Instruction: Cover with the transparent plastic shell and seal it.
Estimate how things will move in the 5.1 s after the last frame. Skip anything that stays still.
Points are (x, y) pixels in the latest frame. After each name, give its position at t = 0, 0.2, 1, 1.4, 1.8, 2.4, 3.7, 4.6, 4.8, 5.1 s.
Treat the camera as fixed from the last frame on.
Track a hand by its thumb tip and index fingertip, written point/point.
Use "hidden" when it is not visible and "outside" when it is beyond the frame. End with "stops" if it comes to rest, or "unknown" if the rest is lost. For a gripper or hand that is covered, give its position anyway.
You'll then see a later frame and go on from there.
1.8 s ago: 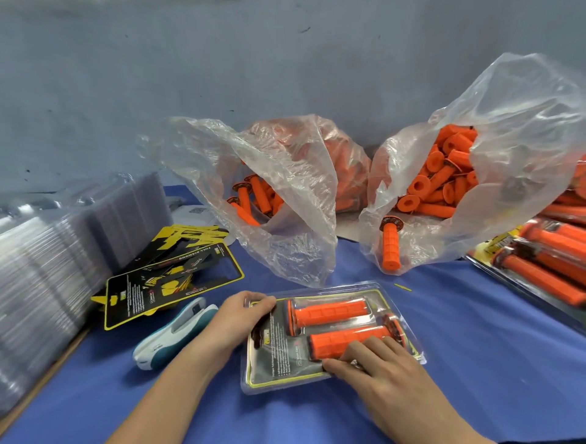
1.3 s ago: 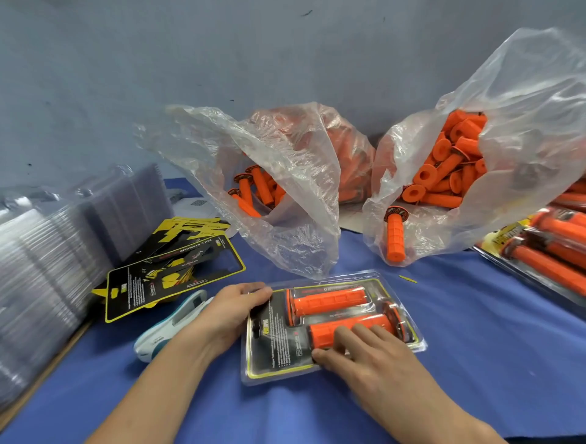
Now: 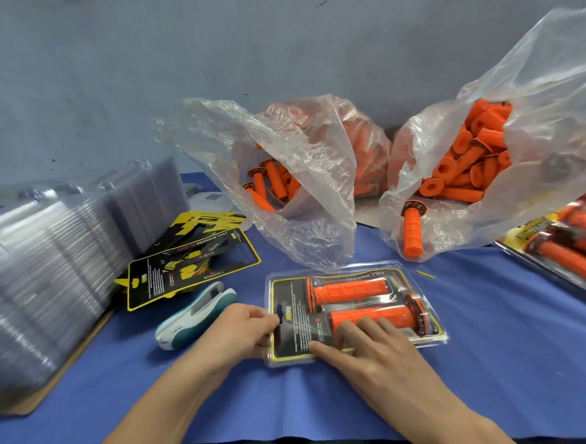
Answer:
blister pack of two orange grips: (353, 313) (358, 309) (352, 305) (350, 308) (349, 309) (353, 310) (417, 322) (406, 304) (407, 306) (402, 308)
teal and white stapler: (194, 317) (194, 317) (267, 372) (271, 359) (278, 360) (287, 369) (276, 349) (317, 370) (328, 364) (338, 352)
left hand: (279, 318)/(285, 330) (251, 285)/(249, 292) (289, 325)/(300, 366) (292, 310)/(304, 350) (302, 313)/(309, 352) (306, 319)/(314, 358) (299, 309)/(301, 346) (343, 328)/(344, 368) (345, 318)/(351, 369) (361, 308)/(366, 347)
right hand: (344, 351)/(317, 344) (337, 348)/(312, 342) (312, 326)/(310, 328) (307, 332)/(308, 340) (313, 335)/(314, 349) (312, 347)/(302, 322) (411, 392)/(394, 356) (377, 325)/(363, 317) (379, 334)/(363, 326) (372, 345)/(364, 346)

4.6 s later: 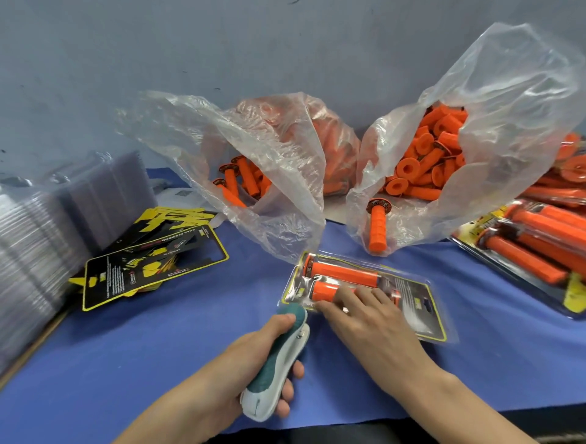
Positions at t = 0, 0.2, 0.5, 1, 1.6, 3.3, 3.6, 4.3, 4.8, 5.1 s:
blister pack of two orange grips: (366, 296) (367, 297) (362, 299) (364, 300) (369, 302) hidden (343, 295) (335, 304) stops
teal and white stapler: (277, 362) (285, 354) (292, 341) (296, 343) (302, 353) outside (581, 342) stops
left hand: (303, 320)/(305, 359) (306, 311)/(312, 359) (321, 300)/(327, 337) (328, 303)/(333, 338) (331, 305)/(336, 338) outside (292, 233)/(296, 235) (264, 306)/(274, 322) (275, 295)/(283, 310) (274, 296)/(282, 316)
right hand: (339, 317)/(326, 309) (340, 325)/(326, 318) (334, 337)/(326, 337) (336, 327)/(333, 333) (335, 322)/(323, 307) unknown

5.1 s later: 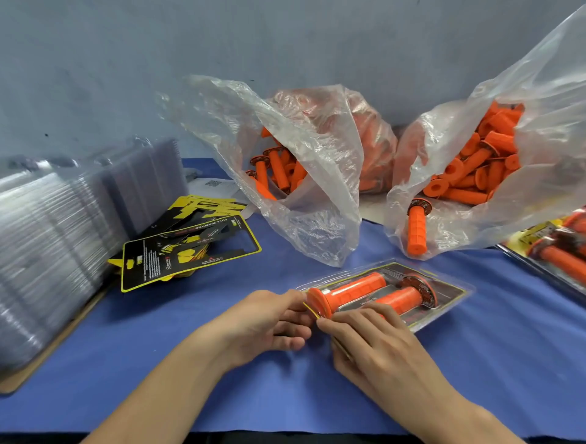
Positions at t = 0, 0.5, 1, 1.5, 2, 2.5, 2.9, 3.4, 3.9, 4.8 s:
blister pack of two orange grips: (380, 304) (383, 309) (389, 308) (388, 299) (373, 298) (377, 294) (377, 296) (377, 296) (373, 308) (506, 257)
left hand: (312, 293)/(319, 314) (318, 298)/(313, 304) (299, 300)/(307, 287) (311, 302)/(319, 309) (326, 320)/(319, 317) (324, 322)/(322, 319) (331, 318)/(323, 320) (295, 310)/(304, 305) (358, 266)/(342, 277) (489, 241)/(495, 234)
right hand: (337, 335)/(322, 322) (332, 319)/(319, 297) (336, 285)/(322, 283) (329, 327)/(339, 320) (359, 342)/(361, 341) (356, 331)/(355, 337) (354, 328)/(363, 344) (344, 356)/(364, 366) (374, 247)/(366, 238) (561, 189)/(525, 188)

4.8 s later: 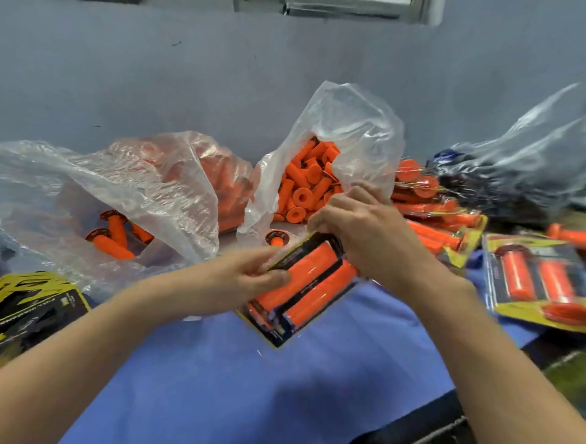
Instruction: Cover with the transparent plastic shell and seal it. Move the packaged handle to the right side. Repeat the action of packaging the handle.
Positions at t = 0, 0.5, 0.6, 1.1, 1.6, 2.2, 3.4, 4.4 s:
blister pack of two orange grips: (307, 286) (453, 187) (440, 196) (430, 213) hidden hidden hidden hidden
left hand: (290, 276)/(301, 265) (430, 194)/(463, 169) (419, 203)/(448, 187) (396, 235)/(417, 199) (73, 229)/(101, 182) outside outside outside
right hand: (329, 222)/(310, 223) (486, 194)/(492, 180) (464, 209)/(457, 201) (407, 225)/(394, 223) (84, 215)/(50, 211) outside outside outside

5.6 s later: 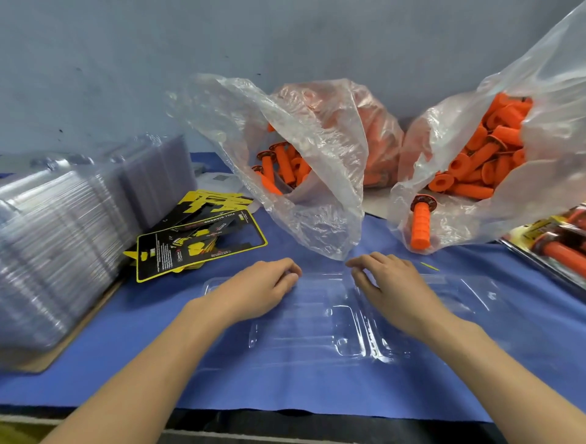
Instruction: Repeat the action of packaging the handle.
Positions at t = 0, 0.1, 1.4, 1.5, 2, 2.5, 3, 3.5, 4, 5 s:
clear plastic clamshell: (362, 320) (364, 320) (373, 323) stops
black and yellow insert card: (200, 244) (200, 244) (233, 197) (273, 231) (311, 228) (306, 273) (282, 317) (291, 324) (290, 321) (285, 320)
left hand: (295, 275)/(299, 276) (295, 272)/(300, 268) (192, 184)/(209, 182) (238, 208)/(256, 208) (285, 268)/(293, 258) (232, 290)/(252, 276) (223, 358)/(234, 330) (233, 333)/(247, 315) (237, 331)/(245, 296) (257, 333)/(260, 280)
right hand: (355, 270)/(347, 264) (354, 266)/(346, 260) (341, 214)/(325, 210) (346, 201)/(316, 201) (344, 218)/(354, 189) (375, 224)/(362, 218) (353, 286)/(339, 277) (349, 292)/(339, 280) (348, 307)/(332, 278) (297, 342)/(301, 274)

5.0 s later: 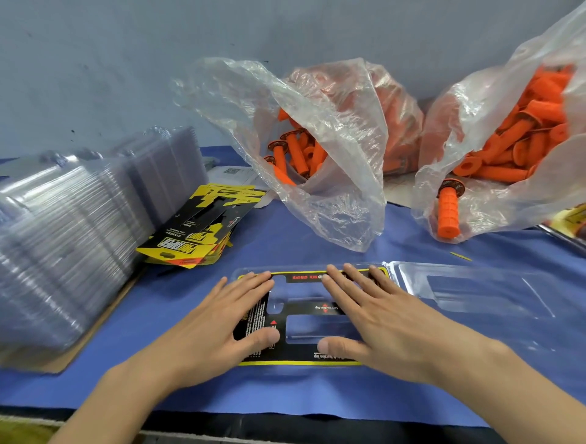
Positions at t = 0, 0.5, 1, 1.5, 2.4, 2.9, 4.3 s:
black and yellow insert card: (307, 317) (313, 304) stops
orange handlebar grip: (449, 210) (449, 210) (461, 205) (446, 201) (407, 214) (376, 225) (347, 318)
left hand: (278, 331)/(278, 275) (290, 232)/(297, 213) (457, 196)/(460, 208) (454, 212)/(446, 202) (399, 224)/(400, 205) (359, 228)/(348, 220) (387, 337)/(398, 296)
right hand: (321, 341)/(322, 268) (366, 225)/(360, 194) (473, 214)/(473, 210) (486, 218)/(479, 214) (391, 235)/(383, 225) (360, 245)/(353, 223) (388, 311)/(373, 286)

